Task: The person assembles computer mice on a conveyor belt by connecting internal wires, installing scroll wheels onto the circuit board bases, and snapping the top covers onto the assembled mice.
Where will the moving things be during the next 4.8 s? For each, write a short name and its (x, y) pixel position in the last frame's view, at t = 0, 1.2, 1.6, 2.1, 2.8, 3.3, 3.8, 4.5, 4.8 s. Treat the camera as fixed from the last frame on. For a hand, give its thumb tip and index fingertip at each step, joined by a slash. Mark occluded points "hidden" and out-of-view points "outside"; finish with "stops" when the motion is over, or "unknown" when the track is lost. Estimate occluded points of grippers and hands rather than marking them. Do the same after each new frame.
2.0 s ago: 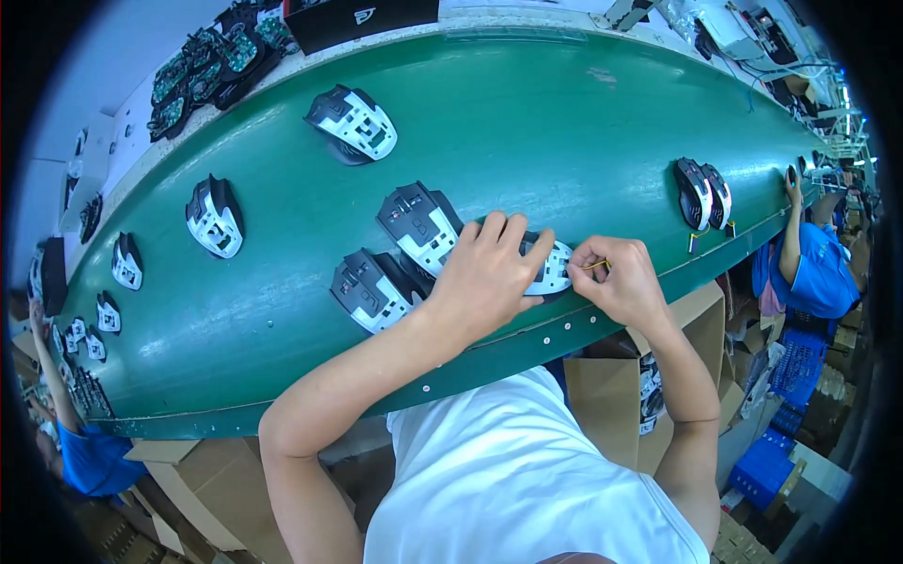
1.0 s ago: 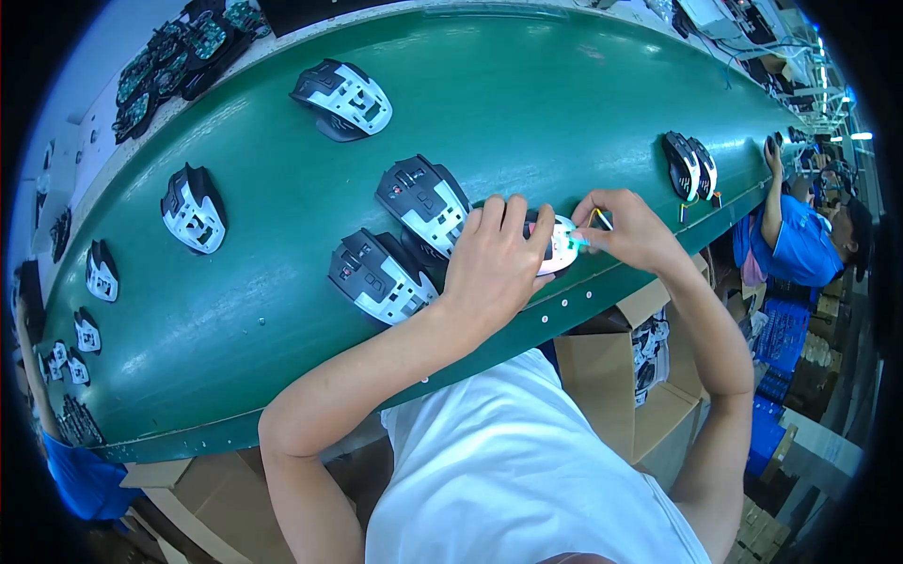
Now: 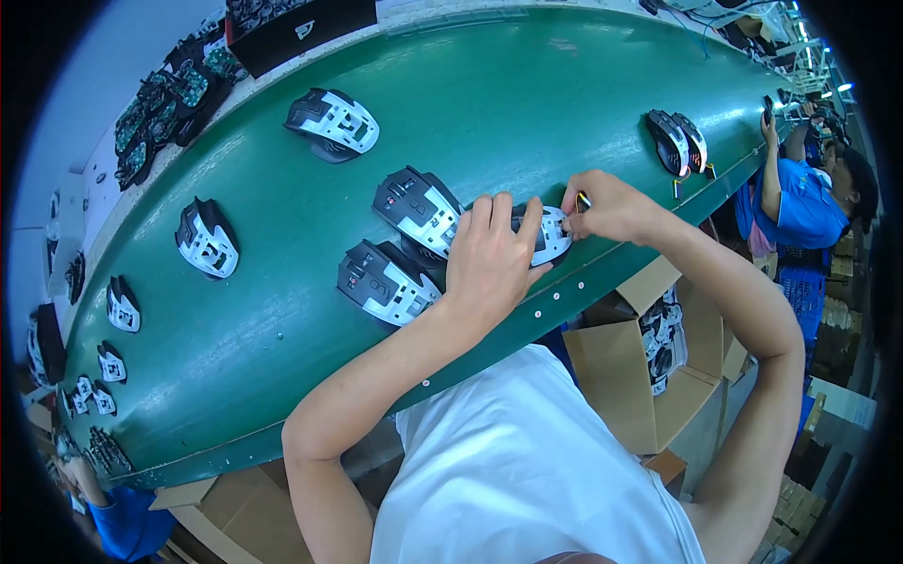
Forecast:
black and white computer mouse: (536, 235) hidden (638, 118) stops
black and white computer mouse: (419, 214) (448, 229) (448, 234) (448, 234) (448, 234) (448, 234) (467, 228) (481, 242) (482, 241)
small yellow and black wired battery: (583, 200) hidden (672, 145) stops
small yellow and black wired battery: hidden outside (422, 106) (478, 247) (474, 255) (484, 279) (543, 230) (539, 222) (536, 217)
left hand: (537, 269)/(537, 207) (468, 263)/(453, 198) (411, 180)/(395, 125) (465, 253)/(471, 231) (468, 262)/(483, 240) (468, 270)/(466, 254) (440, 260)/(449, 191) (466, 276)/(475, 203) (467, 271)/(477, 201)
right hand: (566, 227)/(570, 219) outside (437, 116)/(435, 96) (493, 248)/(486, 236) (485, 259)/(486, 249) (479, 267)/(489, 258) (530, 234)/(537, 235) (524, 229)/(528, 230) (525, 228)/(529, 230)

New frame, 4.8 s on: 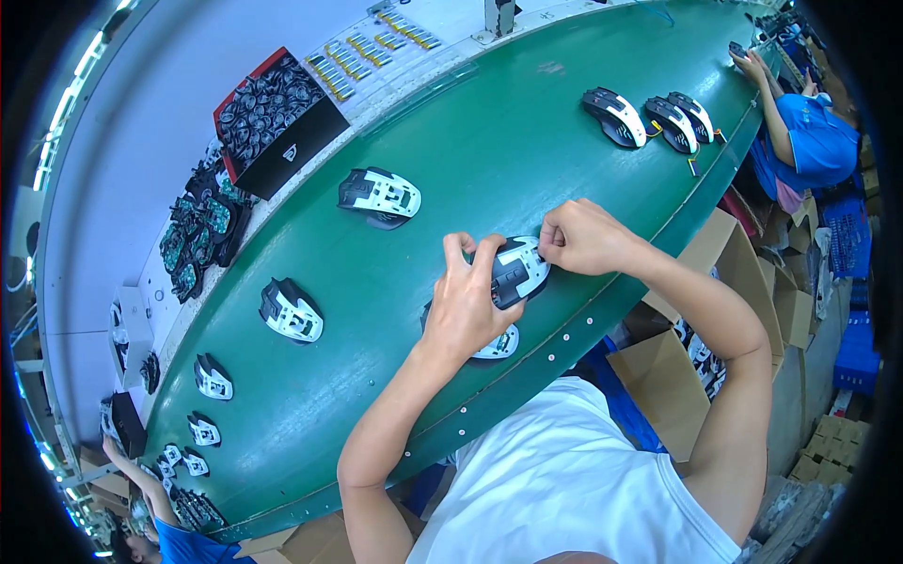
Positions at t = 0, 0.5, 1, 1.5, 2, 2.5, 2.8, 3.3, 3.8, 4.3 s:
black and white computer mouse: (512, 272) (517, 270) (517, 268) (538, 250) (537, 244) (550, 197) (571, 166) stops
black and white computer mouse: (483, 336) (483, 336) (483, 336) (483, 336) (482, 325) (465, 328) (428, 352) (429, 346) (409, 377) (409, 377)
small yellow and black wired battery: (556, 237) (564, 227) (571, 217) (578, 208) (572, 189) hidden hidden hidden hidden hidden
small yellow and black wired battery: hidden hidden hidden hidden hidden hidden hidden hidden (391, 245) (455, 340)
left hand: (509, 299)/(500, 240) (511, 293)/(499, 239) (514, 297)/(498, 240) (534, 278)/(528, 215) (506, 362)/(503, 307) (488, 361)/(477, 307) (445, 373)/(419, 332) (446, 358)/(423, 316) (405, 352)/(380, 309) (436, 353)/(426, 340)
right hand: (550, 250)/(554, 250) (539, 247)/(544, 242) (546, 248)/(550, 244) (579, 214)/(577, 197) (558, 268)/(541, 209) (565, 218)/(559, 168) (439, 73)/(431, 59) (386, 61)/(380, 57) (401, 253)/(372, 244) (442, 338)/(438, 344)

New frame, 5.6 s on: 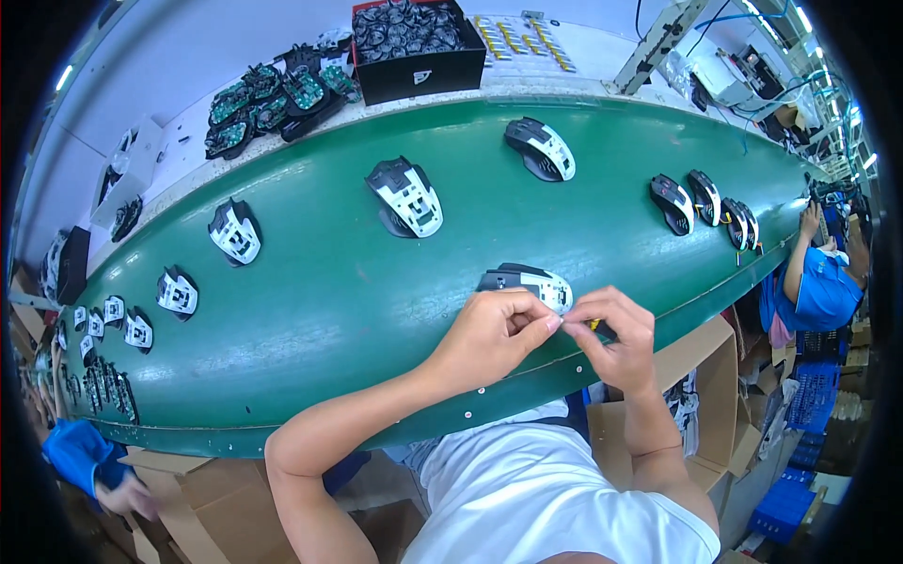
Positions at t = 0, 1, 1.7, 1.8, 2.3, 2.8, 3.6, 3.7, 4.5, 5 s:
black and white computer mouse: (525, 292) (528, 305) (528, 306) (532, 305) (531, 302) (537, 286) (537, 286) (537, 286) (547, 309) (546, 312)
small yellow and black wired battery: (601, 329) (591, 293) (587, 283) (594, 278) (587, 280) (592, 309) (617, 309) (622, 304) (603, 317) (605, 311)
left hand: (554, 325)/(551, 321) (515, 343)/(528, 283) (516, 348)/(530, 286) (518, 345)/(531, 285) (519, 342)/(519, 285) (534, 328)/(549, 271) (573, 309)/(564, 305) (574, 306)/(567, 307) (515, 348)/(539, 287) (509, 343)/(536, 286)
right hand: (568, 324)/(572, 315) (569, 299)/(574, 296) (570, 295)/(574, 289) (572, 288)/(579, 281) (562, 298)/(564, 292) (577, 312)/(569, 301) (579, 305)/(586, 302) (586, 301)/(592, 297) (574, 311)/(574, 307) (582, 301)/(582, 298)

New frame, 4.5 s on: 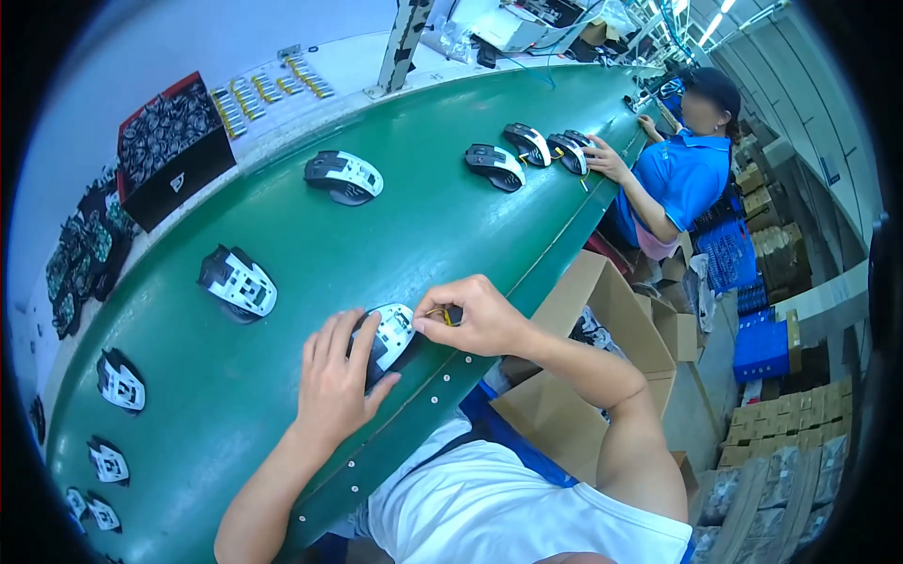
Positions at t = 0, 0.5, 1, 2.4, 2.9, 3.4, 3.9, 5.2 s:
black and white computer mouse: (381, 343) (383, 343) (383, 339) (380, 341) (368, 345) (355, 353) (361, 349) (364, 350)
small yellow and black wired battery: (450, 314) (456, 303) (453, 309) (429, 279) (457, 295) (434, 302) (429, 287) (425, 285)
left hand: (386, 380)/(374, 318) (379, 378)/(372, 318) (371, 373)/(367, 312) (377, 374)/(351, 315) (382, 371)/(354, 318) (386, 372)/(353, 319) (384, 367)/(355, 317) (385, 361)/(356, 313)
right hand: (418, 324)/(417, 319) (427, 307)/(428, 302) (425, 310)/(425, 305) (417, 285)/(425, 279) (423, 308)/(421, 300) (404, 310)/(418, 304) (405, 305)/(420, 298) (405, 313)/(412, 300)

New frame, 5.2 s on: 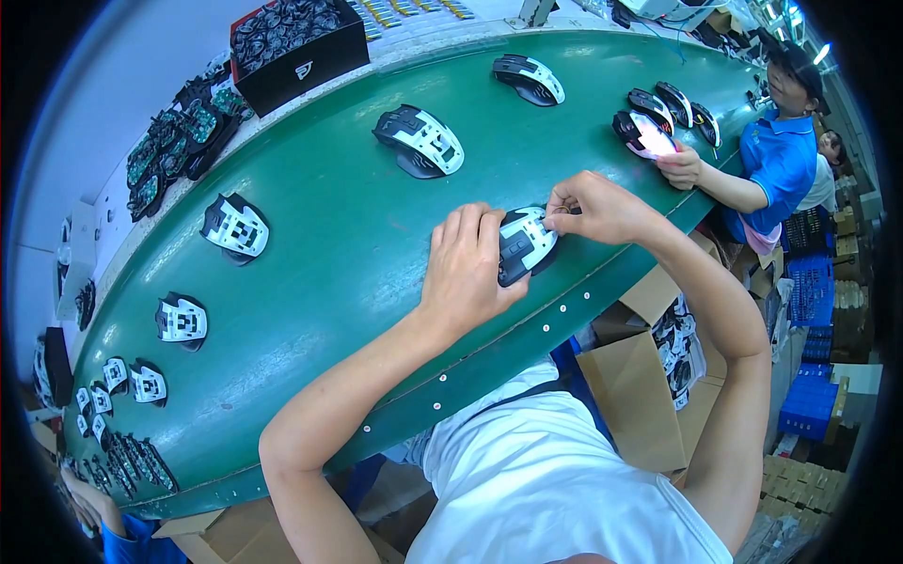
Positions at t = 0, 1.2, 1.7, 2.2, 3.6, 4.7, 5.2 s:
black and white computer mouse: (645, 135) (645, 135) (645, 135) (645, 135) (626, 114) (85, 462) (121, 477)
small yellow and black wired battery: (570, 206) (566, 206) hidden hidden (639, 181) stops
left hand: (515, 274)/(501, 215) (517, 273)/(504, 215) (517, 270)/(502, 212) (517, 268)/(503, 211) (516, 260)/(524, 195) (88, 454)/(89, 438) (114, 464)/(115, 463)
right hand: (547, 228)/(554, 219) (552, 224)/(566, 217) (547, 219)/(560, 214) (543, 216)/(553, 213) (595, 134)/(623, 105) (420, 330)/(392, 306) (424, 324)/(415, 327)

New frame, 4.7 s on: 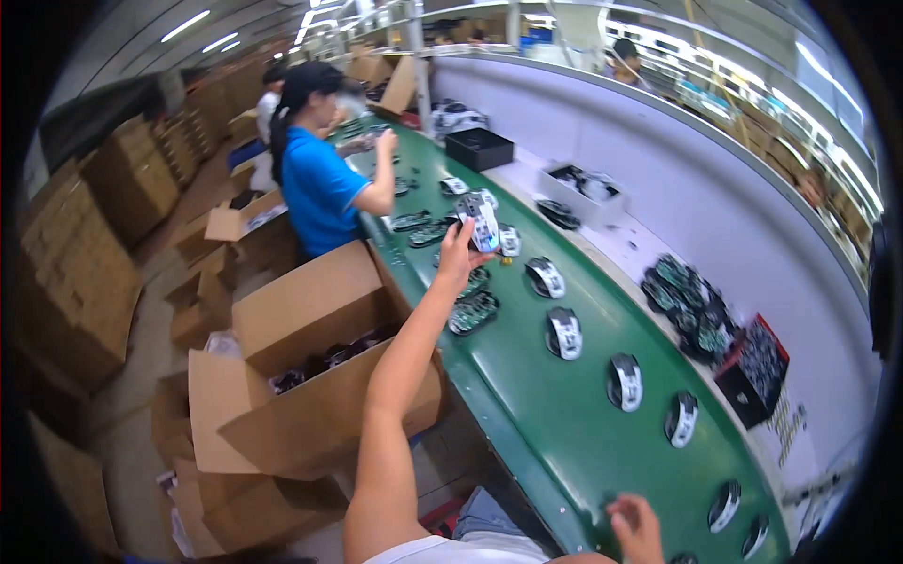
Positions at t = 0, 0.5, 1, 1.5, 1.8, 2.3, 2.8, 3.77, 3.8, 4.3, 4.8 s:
black and white computer mouse: (756, 536) (756, 536) (756, 536) (756, 536) (756, 536) (756, 536) (765, 539) (679, 541) stops
black and white computer mouse: (724, 505) (724, 505) (724, 505) (724, 505) (724, 505) (724, 505) (724, 505) (724, 505) (724, 505) (728, 512) (685, 528)
black and white computer mouse: (681, 419) (681, 419) (681, 419) (681, 419) (681, 419) (681, 419) (681, 419) (681, 419) (681, 419) (688, 461) (657, 416)
black and white computer mouse: (480, 221) (411, 226) (387, 243) (380, 240) (402, 255) hidden hidden hidden hidden hidden hidden
left hand: (469, 218)/(475, 220) (415, 218)/(413, 218) (386, 238)/(390, 240) (408, 243)/(388, 237) (605, 371)/(617, 363) outside (659, 466)/(682, 451) (693, 491)/(716, 479) (691, 486)/(716, 471) (649, 479)/(687, 456) (643, 429)/(660, 395)
right hand: (613, 520)/(621, 500) (604, 521)/(605, 516) (606, 528)/(611, 522) (602, 527)/(608, 521) (600, 533)/(605, 527) (595, 550)/(607, 537) (762, 538)/(783, 524) (651, 549)/(692, 533) (649, 549)/(691, 533) (719, 503)/(736, 486) (654, 513)/(679, 493)

